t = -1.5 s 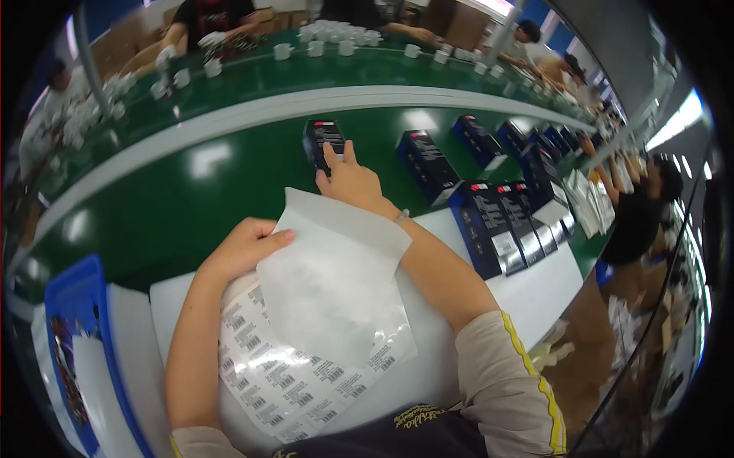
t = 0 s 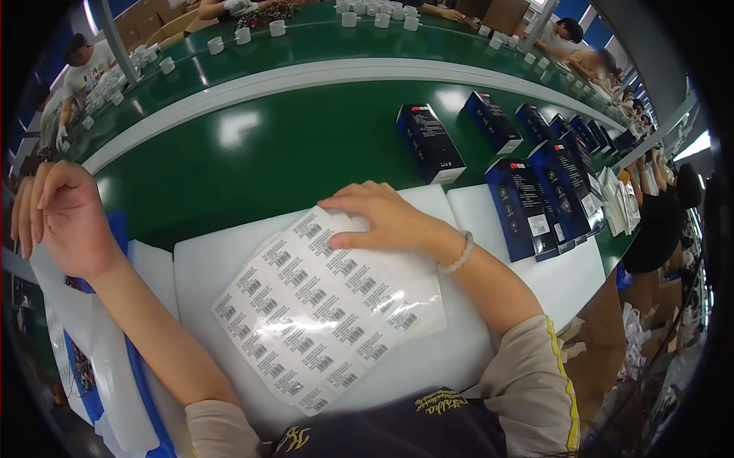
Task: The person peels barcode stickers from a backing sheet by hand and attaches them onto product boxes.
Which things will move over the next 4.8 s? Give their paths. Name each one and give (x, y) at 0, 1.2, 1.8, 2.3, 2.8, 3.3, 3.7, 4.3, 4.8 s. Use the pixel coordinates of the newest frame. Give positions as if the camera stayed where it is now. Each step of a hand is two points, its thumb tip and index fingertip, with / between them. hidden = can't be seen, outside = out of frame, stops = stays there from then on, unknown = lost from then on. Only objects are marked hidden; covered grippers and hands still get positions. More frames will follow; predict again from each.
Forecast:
empty white backing sheet: (63, 286) (93, 240) stops
large barcode sticker sheet: (315, 307) (315, 311) (313, 311) (307, 319) (301, 323) (303, 321) (305, 324) (323, 320) (325, 313)
white barcode sticker: hidden hidden (310, 216) (304, 196) (331, 162) (309, 170) (279, 178) hidden hidden
left hand: (28, 184)/(31, 244) (320, 226)/(317, 208) (305, 203)/(307, 214) (304, 211)/(309, 219) (302, 213)/(307, 220) (296, 212)/(304, 215) (303, 247)/(314, 221) (307, 208)/(293, 227) (297, 196)/(283, 222)
right hand: (337, 243)/(331, 215) (330, 224)/(322, 202) (329, 223)/(319, 203) (322, 205)/(313, 196) (342, 146)/(341, 152) (318, 171)/(319, 147) (327, 221)/(317, 201) (333, 225)/(323, 209) (334, 217)/(325, 209)

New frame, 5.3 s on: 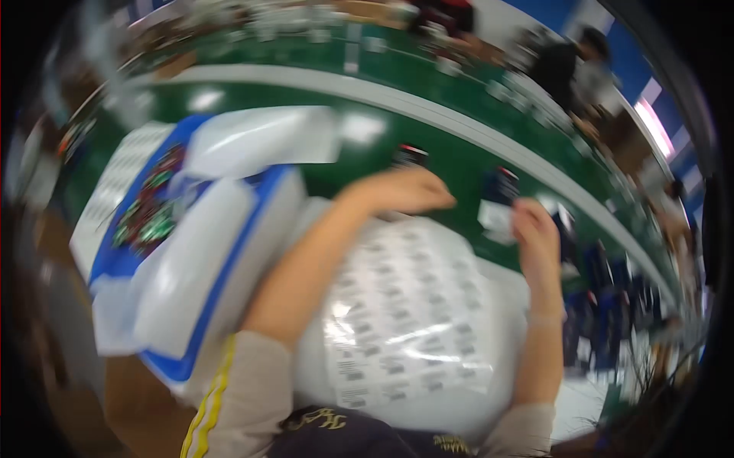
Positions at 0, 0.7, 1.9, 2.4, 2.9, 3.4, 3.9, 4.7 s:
small barcode sticker sheet: hidden hidden hidden hidden hidden (404, 286) (425, 289) (394, 268)
dark blue product box: (409, 158) (398, 167) (543, 244) (599, 328) (603, 318) stops
dark blue product box: (500, 192) (500, 192) (644, 348) (656, 372) (644, 350) (589, 312) (534, 306) (536, 313)
white barcode sticker: (495, 218) (498, 201) (624, 349) (642, 373) (644, 356) (596, 324) (578, 327) (552, 330)
left hand: (442, 203)/(436, 209) (408, 182)/(381, 144) (554, 242)/(545, 215) (624, 327)/(617, 306) (551, 316)/(555, 281) (433, 258)/(434, 240) (448, 248)/(451, 234) (411, 218)/(399, 223)
right hand: (517, 221)/(517, 205) (513, 199)/(511, 195) (615, 375)/(635, 366) (623, 395)/(647, 389) (632, 375)/(648, 360) (576, 360)/(612, 331) (535, 325)/(550, 299) (502, 207)/(497, 206)

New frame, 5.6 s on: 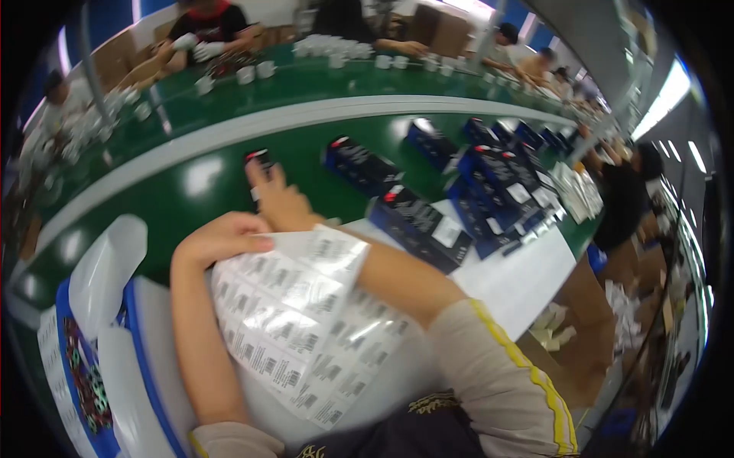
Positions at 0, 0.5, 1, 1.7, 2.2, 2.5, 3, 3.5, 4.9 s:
small barcode sticker sheet: (284, 300) (277, 291) (287, 282) (280, 297) (282, 302) (296, 306) (338, 339) (334, 343) (369, 281)
dark blue product box: (262, 172) (445, 104) (543, 180) hidden hidden hidden hidden hidden hidden
dark blue product box: (362, 166) (362, 166) (362, 166) (362, 166) (362, 166) (362, 166) (362, 166) (248, 189) hidden
white barcode sticker: hidden hidden hidden (322, 243) (303, 188) (302, 168) (286, 187) (264, 198) hidden
left hand: (268, 243)/(264, 246) (257, 235)/(250, 240) (268, 227)/(260, 233) (271, 235)/(258, 245) (272, 244)/(261, 255) (297, 257)/(284, 264) (349, 286)/(327, 287) (350, 286)/(324, 288) (339, 245)/(330, 234)
right hand: (256, 214)/(260, 171) (513, 143)/(510, 117) (566, 191)/(561, 186) (334, 241)/(318, 218) (318, 189)/(310, 166) (310, 156)/(307, 155) (291, 176)/(290, 175) (269, 226)/(277, 196) (513, 177)/(516, 143)

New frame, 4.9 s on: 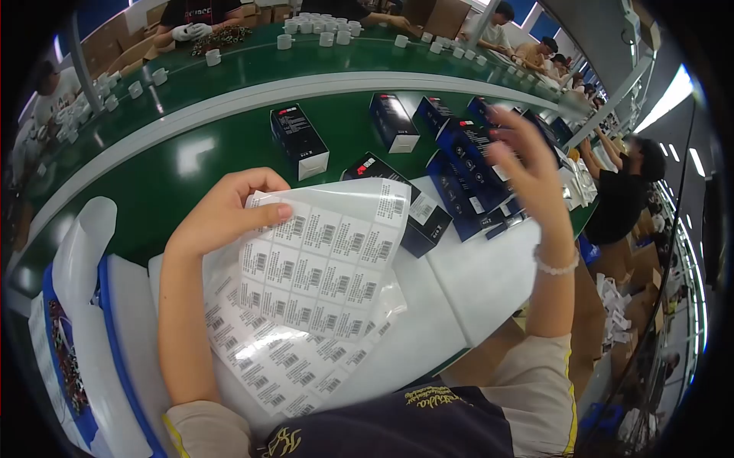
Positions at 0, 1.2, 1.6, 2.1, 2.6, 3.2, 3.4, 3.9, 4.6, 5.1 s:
small barcode sticker sheet: (321, 258) (195, 167) (179, 159) (170, 126) (242, 166) (257, 199) (244, 197) (222, 174) (179, 146) (155, 146)
dark blue product box: (298, 140) (298, 140) (298, 140) (248, 131) (511, 126) (514, 136) stops
white barcode sticker: (392, 203) (263, 147) (247, 155) hidden hidden (532, 136) stops
white barcode sticker: hidden hidden hidden hidden hidden hidden (278, 152) (255, 82) (326, 129) (251, 150)
left hand: (289, 219)/(284, 208) (153, 169)/(165, 163) (139, 174)/(149, 164) (131, 145)/(145, 127) (177, 146)/(191, 130) (225, 147)/(223, 137) (225, 149)/(223, 147) (173, 138)/(178, 144) (125, 155)/(135, 157) (112, 167)/(127, 154)
right hand: (487, 151)/(494, 114) (275, 139)/(278, 139) (255, 152)/(258, 149) (239, 162)/(244, 141) (519, 153)/(527, 129) (291, 169)/(281, 124) (291, 167)/(285, 142) (276, 183)/(276, 114) (336, 147)/(345, 125) (265, 140)/(265, 154)

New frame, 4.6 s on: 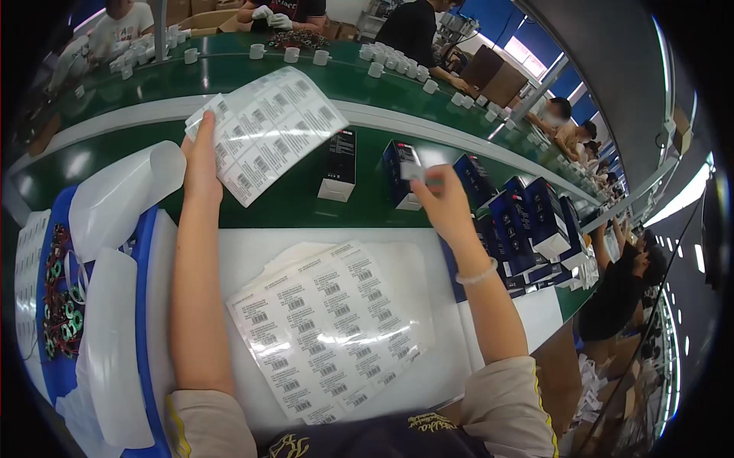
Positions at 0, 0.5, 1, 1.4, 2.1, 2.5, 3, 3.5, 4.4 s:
small barcode sticker sheet: (270, 132) (240, 120) (233, 113) (260, 121) (274, 127) (320, 164) (352, 224) (231, 126) (240, 139)
dark blue product box: (338, 166) (338, 166) (337, 149) (508, 182) (522, 229) stops
dark blue product box: (401, 174) (401, 174) (401, 174) (401, 174) (401, 174) (401, 174) (401, 174) (401, 174) (305, 149)
white barcode sticker: (413, 172) (326, 162) hidden hidden hidden hidden (537, 250) stops
white barcode sticker: hidden hidden hidden hidden hidden hidden (382, 177) (325, 151) hidden
left hand: (213, 115)/(216, 122) (189, 120)/(206, 115) (198, 114)/(212, 107) (224, 110)/(238, 107) (244, 111)/(257, 113) (274, 112)/(283, 116) (346, 158)/(338, 156) (175, 139)/(189, 127) (183, 119)/(198, 110)
right hand: (417, 190)/(428, 173) (341, 158)/(336, 170) (289, 175)/(316, 151) (489, 205)/(497, 178) (520, 258)/(530, 238) (531, 253)/(542, 233) (378, 169)/(376, 152) (339, 150)/(336, 156) (270, 185)/(291, 159)

